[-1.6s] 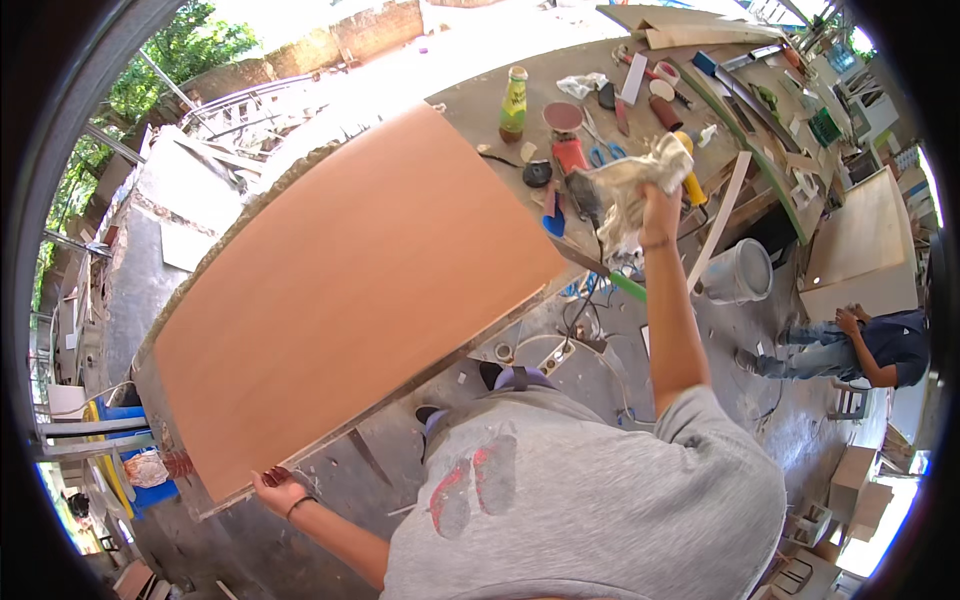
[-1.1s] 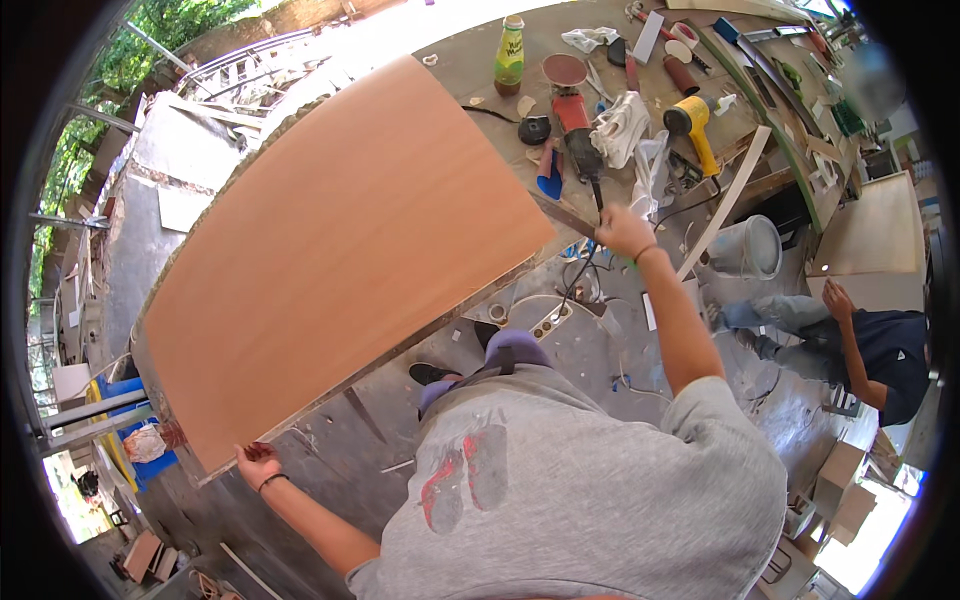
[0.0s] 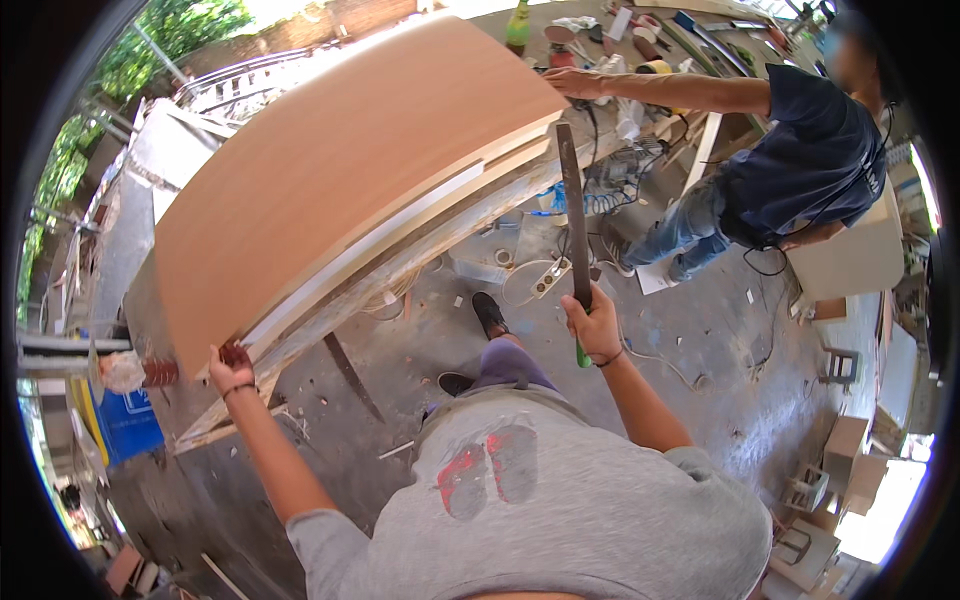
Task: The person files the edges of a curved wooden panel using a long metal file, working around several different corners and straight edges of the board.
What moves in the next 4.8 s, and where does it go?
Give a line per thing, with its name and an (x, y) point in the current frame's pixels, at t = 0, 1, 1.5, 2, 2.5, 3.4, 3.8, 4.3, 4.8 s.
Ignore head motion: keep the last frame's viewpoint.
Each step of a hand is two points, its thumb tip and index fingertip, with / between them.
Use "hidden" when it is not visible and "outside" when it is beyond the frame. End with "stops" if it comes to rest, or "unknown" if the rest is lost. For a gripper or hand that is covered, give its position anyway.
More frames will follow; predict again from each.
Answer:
large laminated wooden panel: (345, 172) (330, 166) (334, 165) (338, 154) (339, 162) (322, 169) stops
long metal file with green handle: (576, 240) (290, 262) (184, 369) (186, 372) (175, 383) (200, 376) (208, 363) (209, 356) (218, 328)
left hand: (210, 342)/(217, 342) (214, 365)/(208, 366) (201, 393)/(207, 372) (199, 365)/(210, 352) (197, 382)/(203, 360) (212, 378)/(217, 375) (217, 369)/(219, 374) (220, 356)/(216, 371) (209, 351)/(211, 367)
right hand: (561, 297)/(567, 299) (430, 256)/(399, 227) (203, 297)/(192, 317) (201, 299)/(198, 313) (185, 309)/(185, 319) (238, 291)/(232, 307) (249, 275)/(243, 290) (262, 269)/(249, 290) (268, 232)/(258, 253)

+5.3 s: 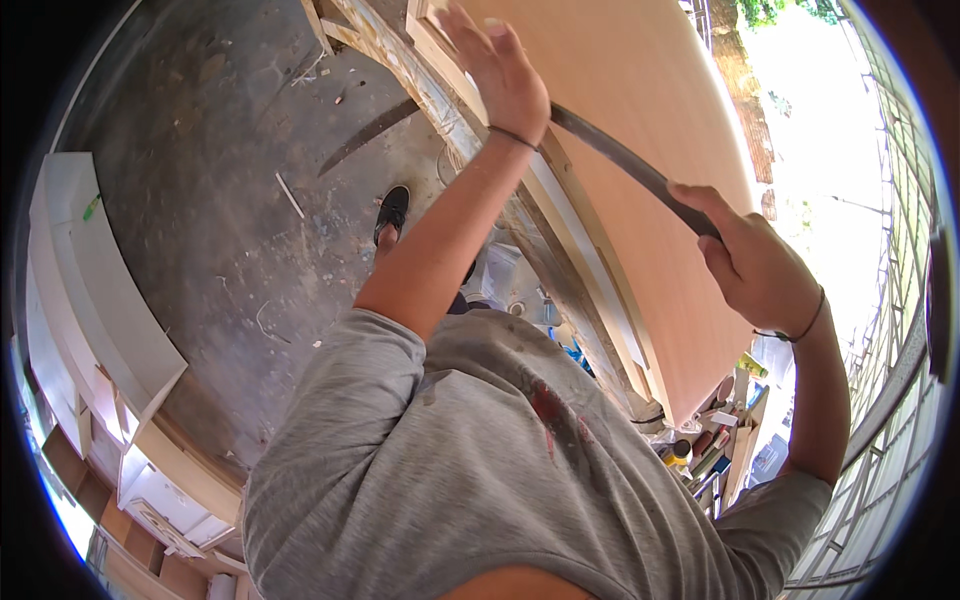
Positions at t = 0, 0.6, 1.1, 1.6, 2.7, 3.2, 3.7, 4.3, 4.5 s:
long metal file with green handle: (630, 162) (596, 217) (615, 247) (650, 282) (647, 342) (670, 362) (660, 375) (681, 377) (649, 371)
left hand: (496, 26)/(452, 3) (541, 111)/(480, 77) (554, 131)/(499, 100) (580, 160)/(529, 117) (616, 273)/(569, 224) (648, 290)/(599, 231) (655, 281)/(592, 223) (631, 294)/(575, 244) (599, 283)/(560, 253)
right hand: (704, 245)/(671, 195) (665, 282)/(640, 243) (669, 318)/(649, 277) (701, 359)/(684, 319) (686, 396)/(675, 365) (703, 419)/(694, 392) (686, 431)/(684, 405) (702, 423)/(697, 399) (678, 413)/(667, 390)

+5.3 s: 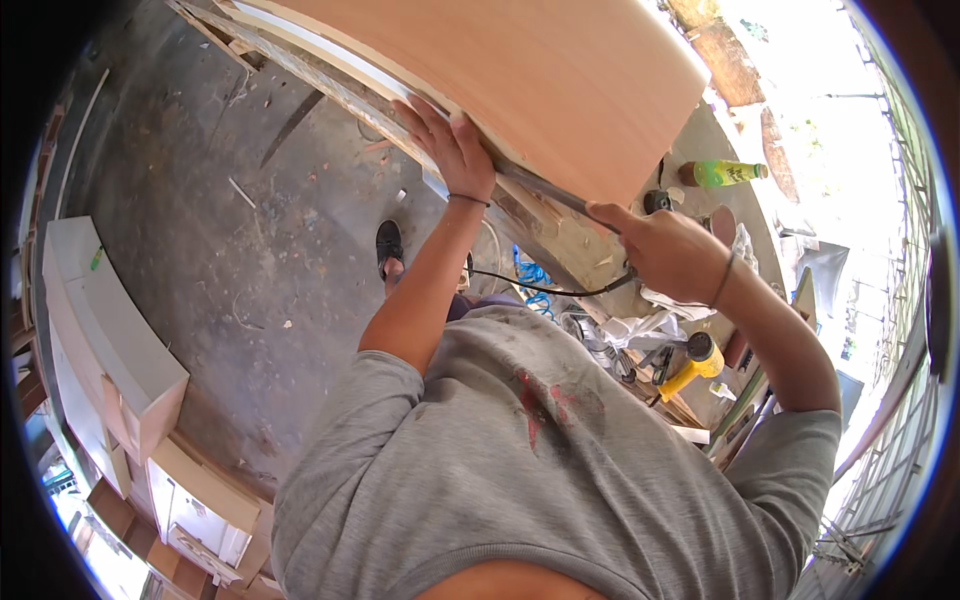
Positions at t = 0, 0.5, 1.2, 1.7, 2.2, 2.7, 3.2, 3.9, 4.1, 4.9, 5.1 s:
large laminated wooden panel: (510, 57) (510, 57) (510, 57) (510, 57) (510, 57) (507, 66) (526, 80) (582, 89) (578, 88) (493, 14) (486, 2)
long metal file with green handle: (543, 186) (578, 200) (573, 202) (579, 198) (556, 212) (559, 298) (591, 235) (553, 193) (563, 180) (535, 250) (514, 254)
right hand: (641, 255)/(603, 209) (670, 275)/(634, 231) (675, 275)/(631, 235) (663, 259)/(627, 222) (651, 271)/(614, 230) (627, 346)/(604, 314) (684, 315)/(657, 275) (653, 236)/(609, 206) (665, 233)/(622, 194) (639, 303)/(607, 270) (603, 309)/(572, 273)

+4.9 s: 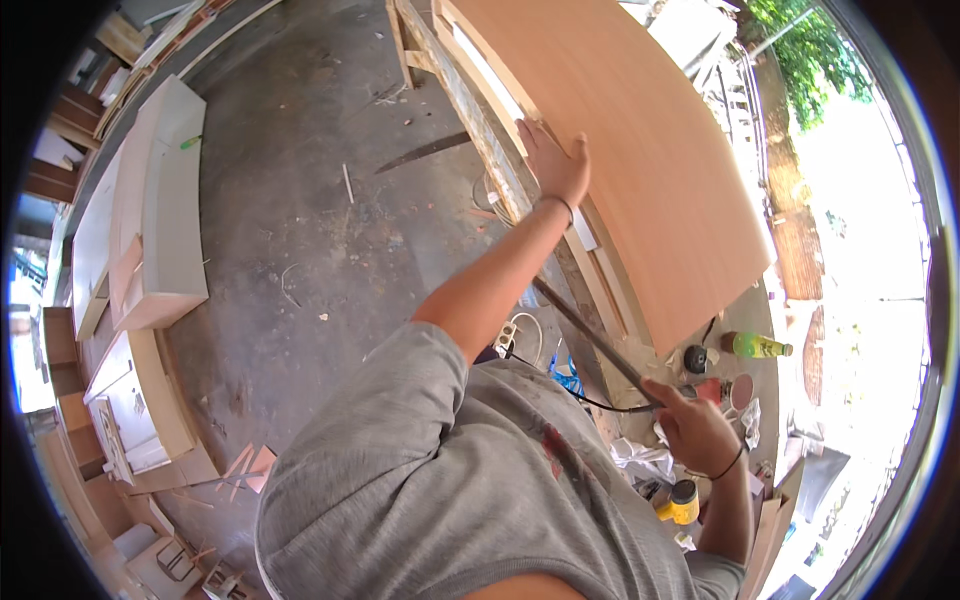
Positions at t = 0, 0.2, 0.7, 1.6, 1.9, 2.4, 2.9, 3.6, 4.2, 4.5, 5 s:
large laminated wooden panel: (645, 157) (643, 145) (580, 90) (543, 39) (534, 28) (511, 10) (501, 3) (517, 14) stops
long metal file with green handle: (605, 348) (589, 344) (587, 210) outside outside outside outside outside stops
left hand: (592, 139)/(542, 115) (564, 127)/(534, 104) (562, 107)/(542, 93) (476, 18)/(461, 20) (445, 5)/(440, 14) (446, 18)/(464, 22) (457, 13)/(459, 17) (460, 22)/(467, 23) (460, 23)/(467, 26) (458, 24)/(466, 26) (455, 15)/(468, 27)
right hand: (664, 417)/(650, 384) (636, 412)/(624, 376) (659, 275)/(644, 243) outside outside outside outside outside stops

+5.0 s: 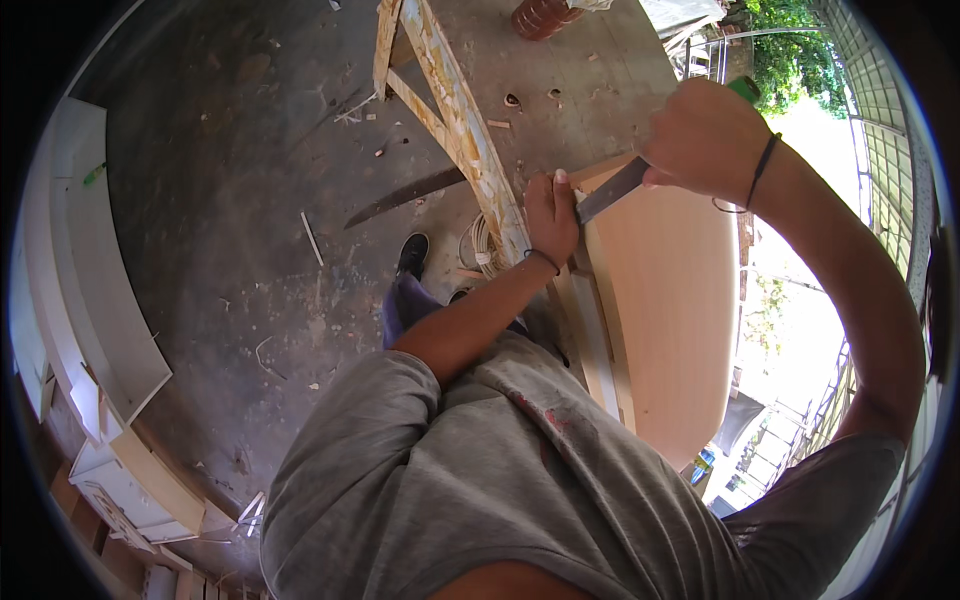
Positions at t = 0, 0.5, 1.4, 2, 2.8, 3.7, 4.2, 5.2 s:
large laminated wooden panel: (660, 292) (658, 296) (682, 293) (690, 287) (665, 303) (662, 277) (656, 283) (659, 285)
long metal file with green handle: (618, 184) (584, 186) (712, 334) (717, 374) (620, 405) (657, 331) (643, 358) (697, 366)
left hand: (554, 176)/(562, 194) (529, 175)/(548, 184) (593, 164)/(575, 164) (633, 156)/(618, 158) (681, 155)/(676, 165) (659, 92)/(657, 112) (635, 102)/(635, 122) (582, 212)/(583, 207)
right hand: (654, 181)/(676, 159) (625, 174)/(645, 154) (676, 395)/(677, 387) (653, 391)/(652, 397) (594, 363)/(590, 372) (613, 305)/(615, 330) (613, 331)/(614, 346) (637, 401)/(655, 391)

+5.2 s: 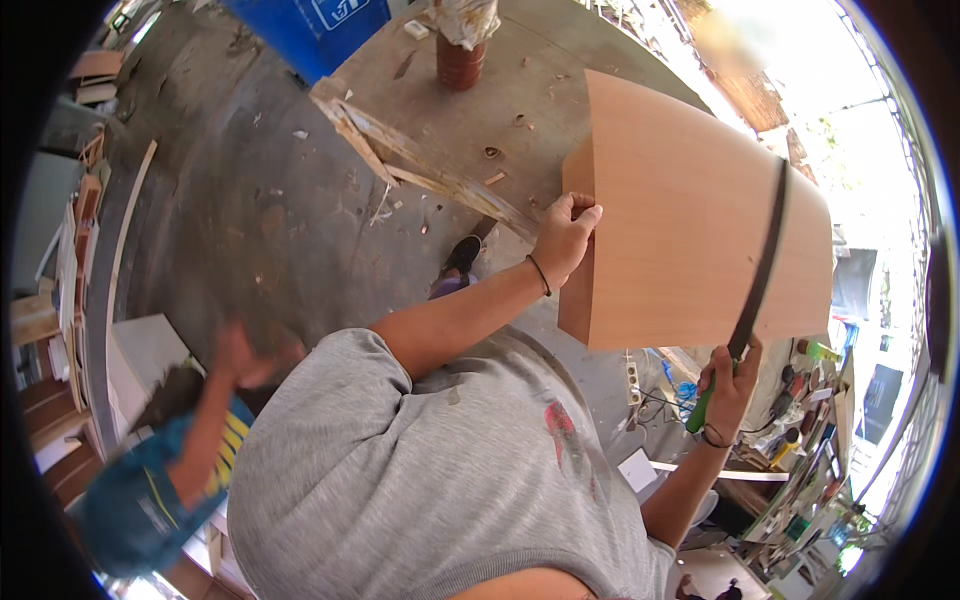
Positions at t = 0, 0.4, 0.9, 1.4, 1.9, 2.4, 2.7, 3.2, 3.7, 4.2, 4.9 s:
large laminated wooden panel: (690, 232) (684, 217) (685, 211) (684, 216) (686, 217) (688, 221) (687, 223) (688, 215) (676, 224) (680, 249) (683, 254)
long metal file with green handle: (759, 285) (637, 213) (615, 191) (602, 199) (619, 208) (610, 217) (598, 229) (603, 258) (623, 305) (597, 329) (609, 354)
left hand: (595, 209)/(595, 202) (552, 145)/(560, 146) (593, 118)/(599, 129) (583, 131)/(587, 133) (586, 128)/(594, 132) (581, 140)/(586, 141) (577, 151)/(574, 147) (590, 156)/(577, 142) (596, 170)/(585, 151) (588, 198)/(582, 176) (591, 213)/(596, 194)
right hand: (719, 344)/(734, 325) (658, 292)/(660, 239) (642, 267)/(639, 220) (619, 272)/(619, 231) (655, 289)/(649, 243) (638, 295)/(634, 250) (629, 308)/(627, 268) (624, 343)/(627, 294) (632, 390)/(638, 337) (606, 409)/(614, 363) (612, 428)/(620, 383)

